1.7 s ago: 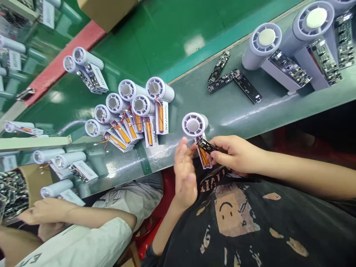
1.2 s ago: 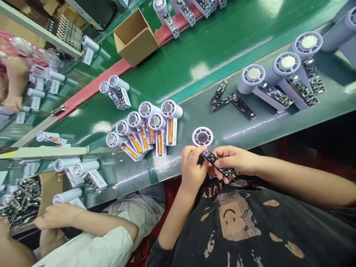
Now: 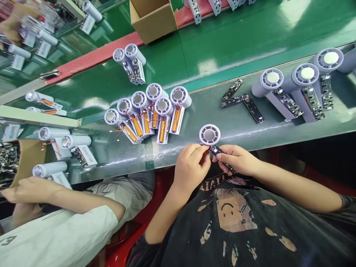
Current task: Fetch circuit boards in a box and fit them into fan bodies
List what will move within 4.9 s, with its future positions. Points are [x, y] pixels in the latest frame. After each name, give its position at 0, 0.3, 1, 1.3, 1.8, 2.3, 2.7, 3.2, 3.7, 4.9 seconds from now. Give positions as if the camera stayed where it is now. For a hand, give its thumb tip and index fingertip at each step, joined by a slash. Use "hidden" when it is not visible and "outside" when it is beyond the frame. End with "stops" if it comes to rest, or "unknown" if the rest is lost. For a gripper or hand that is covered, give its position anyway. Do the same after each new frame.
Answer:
lavender handheld fan body: [210, 139] [210, 139] [203, 137] [204, 136] [204, 133] [212, 134] [214, 135] [215, 135] [214, 135] [220, 137]
narrow black circuit board: [222, 159] [221, 160] [220, 153] [219, 152] [221, 143] [228, 137] [232, 140] [231, 142] [228, 139] [229, 138]
left hand: [206, 151]/[209, 149] [204, 152]/[208, 150] [203, 146]/[207, 151] [200, 147]/[204, 152] [203, 135]/[193, 112] [213, 139]/[200, 116] [216, 139]/[204, 122] [216, 139]/[204, 121] [216, 139]/[204, 122] [222, 138]/[224, 136]
right hand: [214, 157]/[216, 161] [212, 159]/[216, 163] [211, 151]/[217, 156] [214, 150]/[214, 143] [221, 146]/[212, 136] [236, 141]/[224, 134] [239, 144]/[225, 137] [241, 145]/[226, 139] [235, 143]/[223, 136] [234, 143]/[223, 141]

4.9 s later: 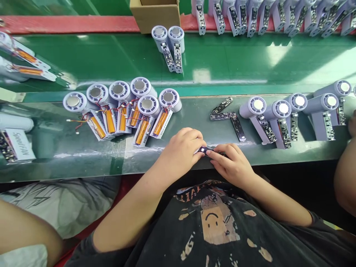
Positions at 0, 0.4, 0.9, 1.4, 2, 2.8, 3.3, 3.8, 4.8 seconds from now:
lavender handheld fan body: [201, 151] [196, 147] [234, 133] [264, 135] [238, 125] [246, 124] stops
narrow black circuit board: [210, 152] [210, 151] [249, 143] [276, 150] [246, 134] [254, 137] stops
narrow black circuit board: [222, 106] [222, 106] [222, 106] [228, 103] [203, 127] [226, 132] stops
narrow black circuit board: [222, 116] [222, 116] [222, 116] hidden hidden [210, 147] [215, 145] [215, 145] hidden
narrow black circuit board: [238, 127] [238, 127] [238, 127] [221, 136] [200, 148] [218, 146] [228, 147] [215, 143] [223, 147]
lavender handheld fan body: [166, 111] [166, 111] [166, 111] [166, 111] [166, 111] [177, 115] [186, 123] [194, 137] [194, 137]
left hand: [203, 150]/[206, 149] [197, 150]/[201, 131] [182, 152]/[186, 138] [235, 133]/[237, 115] [201, 152]/[206, 131] [179, 146]/[181, 137] [189, 130]/[197, 125] [202, 164]/[209, 153] [213, 168]/[220, 162]
right hand: [214, 158]/[204, 154] [212, 157]/[206, 153] [244, 152]/[241, 144] [267, 154]/[268, 145] [246, 141]/[242, 134] [219, 153]/[213, 145] [231, 150]/[226, 146] [218, 146]/[214, 144] [234, 147]/[229, 140]

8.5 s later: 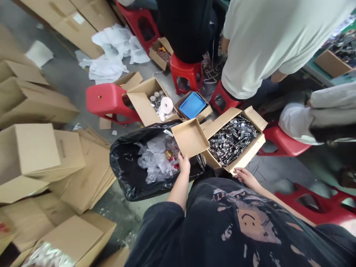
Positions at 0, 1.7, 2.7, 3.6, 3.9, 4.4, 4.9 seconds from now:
bunch of black circuit boards: hidden [234, 133] [236, 135] [237, 137] [237, 137] [237, 133] [212, 135]
right hand: [234, 171]/[233, 170] [236, 140]/[239, 126] [238, 140]/[238, 128] [239, 145]/[236, 131] [239, 145]/[236, 130] [240, 141]/[236, 129] [217, 144]/[210, 131]

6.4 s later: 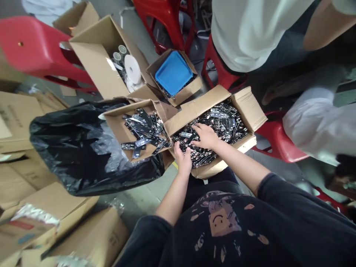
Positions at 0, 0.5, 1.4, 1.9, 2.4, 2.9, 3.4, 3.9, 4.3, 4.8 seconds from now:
bunch of black circuit boards: [186, 141] [189, 147] [197, 148] [197, 145] [198, 146] [199, 146] [200, 142] [201, 131] [195, 121] [135, 123]
left hand: [189, 147]/[178, 139] [182, 150]/[175, 145] [197, 149]/[181, 141] [201, 150]/[186, 141] [202, 152]/[186, 142] [204, 153]/[188, 141] [206, 153]/[192, 139] [207, 143]/[189, 126] [201, 138]/[183, 116] [140, 134]/[122, 117]
right hand: [192, 143]/[192, 126] [195, 154]/[189, 134] [207, 156]/[195, 137] [208, 153]/[197, 135] [211, 155]/[196, 137] [210, 152]/[197, 136] [210, 149]/[200, 137] [210, 140]/[200, 124] [206, 136]/[193, 114] [147, 135]/[133, 114]

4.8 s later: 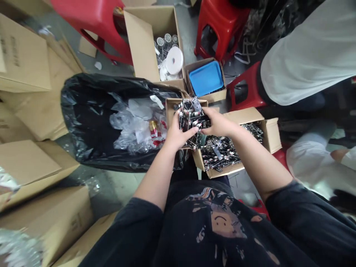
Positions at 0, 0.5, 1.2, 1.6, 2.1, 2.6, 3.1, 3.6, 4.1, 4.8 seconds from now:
bunch of black circuit boards: [192, 117] [180, 111] [180, 113] [183, 119] stops
left hand: [199, 129]/[183, 108] [185, 119]/[168, 104] [187, 126]/[172, 109] [185, 126]/[164, 109] [219, 157]/[215, 146] [217, 156]/[207, 147] [221, 160]/[211, 152] [219, 165]/[218, 155] [223, 168]/[222, 159] [221, 168]/[221, 155]

